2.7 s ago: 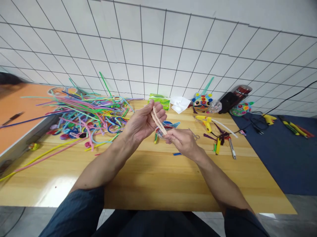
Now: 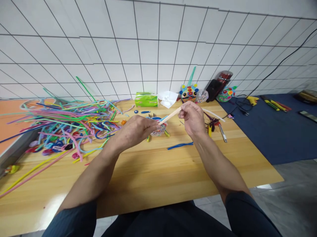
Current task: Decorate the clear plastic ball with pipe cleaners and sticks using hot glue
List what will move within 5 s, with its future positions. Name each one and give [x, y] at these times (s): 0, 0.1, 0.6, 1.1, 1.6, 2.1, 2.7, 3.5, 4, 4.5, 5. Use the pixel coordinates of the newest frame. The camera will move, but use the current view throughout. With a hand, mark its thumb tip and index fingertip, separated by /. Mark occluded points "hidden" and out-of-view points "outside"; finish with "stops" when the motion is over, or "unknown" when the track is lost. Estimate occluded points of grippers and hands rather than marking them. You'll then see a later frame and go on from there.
folded beige pipe cleaner: [170, 116] [169, 117] [156, 116] [157, 113] [150, 118] [149, 100] [143, 82] [145, 88] [149, 91] [148, 92] [147, 91]
yellow hot glue gun: [194, 110] [194, 110] [194, 110] [194, 110] [194, 110] [194, 110] [194, 111] [189, 93] [179, 103] [182, 100] [182, 100]
left hand: [162, 126]/[161, 132] [164, 130]/[154, 139] [144, 109]/[133, 124] [142, 106]/[130, 122] [132, 116]/[117, 129] [168, 111]/[161, 118] [157, 94]/[150, 101] [153, 97]/[148, 101] [153, 101]/[148, 101] stops
right hand: [179, 105]/[183, 109] [179, 106]/[181, 110] [171, 117]/[174, 121] [175, 115]/[178, 119] [167, 119]/[171, 123] [165, 115]/[168, 122] [192, 121]/[196, 117] [181, 104]/[187, 99] [179, 110]/[184, 109] [181, 107]/[186, 110] [183, 107]/[187, 110]

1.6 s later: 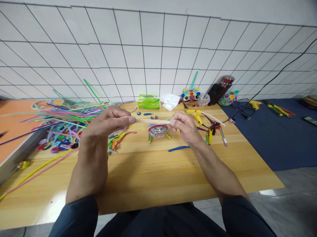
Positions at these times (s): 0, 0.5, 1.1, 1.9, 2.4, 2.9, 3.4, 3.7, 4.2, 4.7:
folded beige pipe cleaner: [153, 121] [152, 104] [147, 88] [148, 92] [152, 95] [151, 95] [150, 95] [148, 95] stops
yellow hot glue gun: [196, 115] [196, 115] [195, 115] [192, 97] [183, 107] [186, 104] stops
left hand: [136, 120]/[122, 131] [169, 115]/[163, 121] [160, 99]/[152, 104] [156, 100]/[150, 104] [156, 104]/[151, 105] [157, 103]/[151, 104] [158, 104]/[152, 106] [157, 102]/[151, 106] stops
right hand: [169, 122]/[172, 127] [166, 119]/[169, 125] [193, 124]/[197, 120] [182, 108]/[189, 103] [180, 113]/[185, 113] [182, 111]/[187, 114] [184, 111]/[188, 114] stops

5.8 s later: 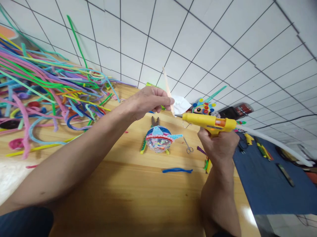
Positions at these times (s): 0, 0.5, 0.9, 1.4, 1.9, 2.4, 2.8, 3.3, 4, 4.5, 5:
folded beige pipe cleaner: [168, 90] [174, 90] [177, 100] [186, 106] [197, 113] [184, 119] [180, 120] [178, 121] [177, 121] [180, 120] [181, 120]
yellow hot glue gun: [211, 122] [200, 123] [198, 128] [204, 131] stops
left hand: [176, 103]/[169, 107] [176, 108]/[169, 112] [173, 117]/[167, 120] [178, 122]/[171, 125] [176, 135]/[172, 99] [163, 153]/[156, 118] [164, 153]/[157, 119] [162, 152]/[157, 120] [163, 156]/[158, 122] [165, 154]/[160, 126] [165, 154]/[159, 126]
right hand: [203, 129]/[207, 134] [197, 127]/[197, 126] [195, 133]/[195, 132] [186, 125]/[187, 116] [181, 118]/[183, 124] [174, 124]/[177, 130] [171, 126]/[174, 131] [171, 127]/[173, 132] [168, 129]/[167, 131] stops

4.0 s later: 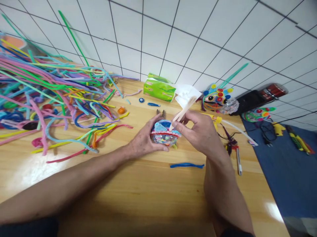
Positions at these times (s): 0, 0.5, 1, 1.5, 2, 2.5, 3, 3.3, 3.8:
left hand: [168, 152]/[162, 115] [171, 149]/[165, 120] [171, 149]/[164, 120] [171, 149]/[164, 120] [171, 149]/[164, 119] [170, 148]/[164, 119] [170, 149]/[165, 121] [171, 149]/[165, 124] [170, 149]/[165, 121]

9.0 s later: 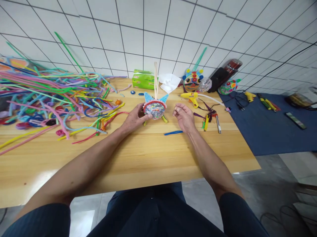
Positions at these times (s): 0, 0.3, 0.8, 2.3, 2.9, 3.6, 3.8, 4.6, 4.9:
right hand: [175, 108]/[176, 106] [177, 106]/[179, 106] [174, 105]/[176, 101] [156, 97]/[157, 100] [155, 96]/[158, 100] stops

